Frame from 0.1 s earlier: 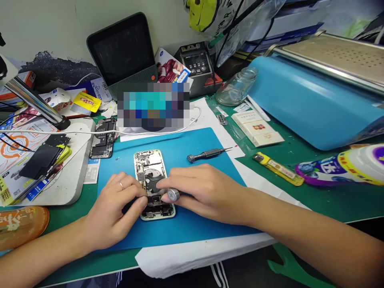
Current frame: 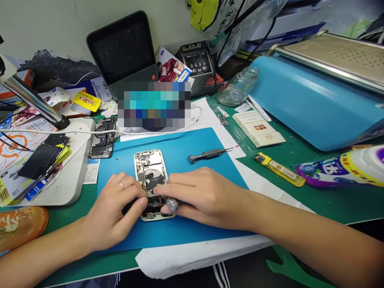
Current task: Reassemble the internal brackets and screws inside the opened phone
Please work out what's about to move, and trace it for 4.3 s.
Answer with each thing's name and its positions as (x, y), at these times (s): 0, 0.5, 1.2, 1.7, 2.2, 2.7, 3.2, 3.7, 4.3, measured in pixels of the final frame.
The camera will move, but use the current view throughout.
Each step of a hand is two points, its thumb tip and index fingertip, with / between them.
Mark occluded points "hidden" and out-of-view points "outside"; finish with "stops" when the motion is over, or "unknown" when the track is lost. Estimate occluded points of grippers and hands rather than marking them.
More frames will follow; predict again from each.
left hand: (143, 197)/(145, 206) (144, 200)/(147, 208) (139, 206)/(154, 205) (142, 221)/(163, 215) (144, 226)/(166, 215) (145, 226)/(167, 216) (145, 225)/(164, 213) (146, 225)/(165, 215) (149, 230)/(166, 217)
right hand: (164, 204)/(156, 194) (166, 202)/(156, 197) (171, 209)/(164, 204) (172, 213)/(163, 205) (172, 212)/(165, 207) (170, 210)/(166, 209) stops

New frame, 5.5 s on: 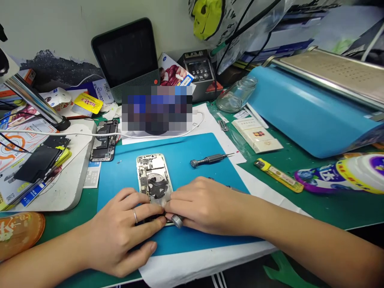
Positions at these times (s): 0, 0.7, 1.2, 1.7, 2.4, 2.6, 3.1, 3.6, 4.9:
gray precision screwdriver with silver cap and rings: (178, 221) (185, 183) (185, 164) (203, 148) (214, 148) (211, 152) (207, 134) (206, 134) (194, 146)
left hand: (152, 239)/(171, 223) (150, 238)/(170, 224) (153, 243)/(177, 221) (156, 250)/(178, 221) (150, 242)/(177, 221) (150, 240)/(176, 219) (153, 246)/(175, 222) (154, 247)/(175, 223) (147, 227)/(159, 211)
right hand: (169, 211)/(178, 215) (180, 177)/(179, 182) (184, 164)/(180, 168) (194, 148)/(184, 143) (193, 147)/(180, 150) (192, 150)/(178, 153) (192, 138)/(185, 114) (197, 142)/(192, 123) (182, 154)/(182, 134)

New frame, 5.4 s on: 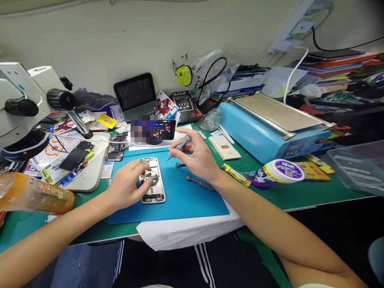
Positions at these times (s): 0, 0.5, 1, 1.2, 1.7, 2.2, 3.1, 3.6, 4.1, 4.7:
gray precision screwdriver with silver cap and rings: (181, 145) (169, 158) (168, 158) (169, 158) (169, 159) (171, 158) (170, 160) stops
left hand: (153, 178)/(151, 171) (154, 177)/(150, 167) (154, 179)/(153, 173) (154, 179)/(153, 174) (154, 177)/(154, 175) (155, 176)/(155, 177) stops
right hand: (170, 150)/(174, 130) (159, 167)/(166, 145) (158, 166)/(164, 145) (158, 167)/(164, 146) (159, 167)/(165, 146) (161, 166)/(170, 146) (161, 169)/(169, 148) stops

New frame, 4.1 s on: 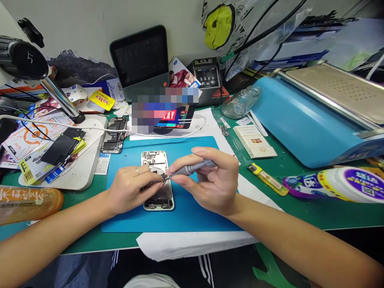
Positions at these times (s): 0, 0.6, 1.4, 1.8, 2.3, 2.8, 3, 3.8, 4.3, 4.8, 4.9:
gray precision screwdriver with silver cap and rings: (189, 170) (187, 170) (182, 167) (182, 170) (178, 176) stops
left hand: (161, 182)/(162, 181) (161, 182)/(162, 182) (160, 180)/(161, 180) (159, 180)/(161, 180) (161, 183)/(163, 182) (162, 184)/(163, 181) (160, 182)/(162, 183) (161, 181)/(164, 180) (161, 181)/(162, 184) (161, 182)/(160, 189) (161, 182)/(160, 190)
right hand: (173, 178)/(196, 152) (172, 180)/(191, 153) (171, 176)/(186, 146) (170, 179)/(184, 153) (169, 185)/(182, 164) (171, 185)/(178, 162) (172, 184)/(175, 161) (176, 184)/(174, 170) (177, 183)/(175, 173) (175, 184)/(173, 169) (175, 184)/(173, 167)

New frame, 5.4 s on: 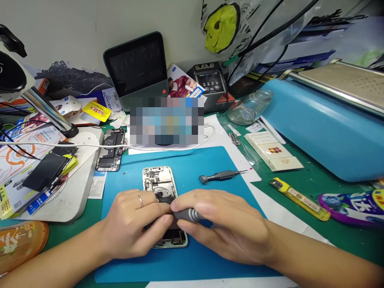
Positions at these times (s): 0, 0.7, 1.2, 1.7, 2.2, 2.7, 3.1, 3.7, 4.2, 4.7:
gray precision screwdriver with silver cap and rings: (191, 214) (193, 213) (199, 203) (200, 204) (194, 221) (199, 226) (196, 225) (193, 228) (191, 234) hidden
right hand: (186, 223)/(187, 206) (186, 221)/(189, 198) (188, 210)/(201, 181) (187, 215)/(194, 187) (190, 229)/(185, 216) (193, 234)/(184, 223) (191, 233)/(180, 225) (188, 234)/(176, 225) (192, 236)/(178, 229) (198, 249)/(182, 241)

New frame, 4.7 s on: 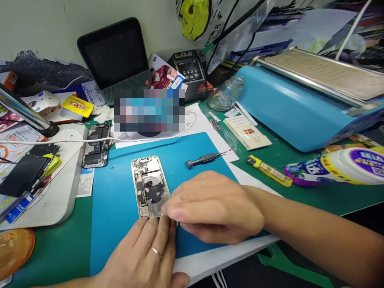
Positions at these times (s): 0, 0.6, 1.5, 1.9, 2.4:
right hand: (185, 228)/(169, 222) (188, 237)/(171, 228) (189, 238)/(174, 230) (187, 232)/(171, 229) (187, 233)/(168, 229)

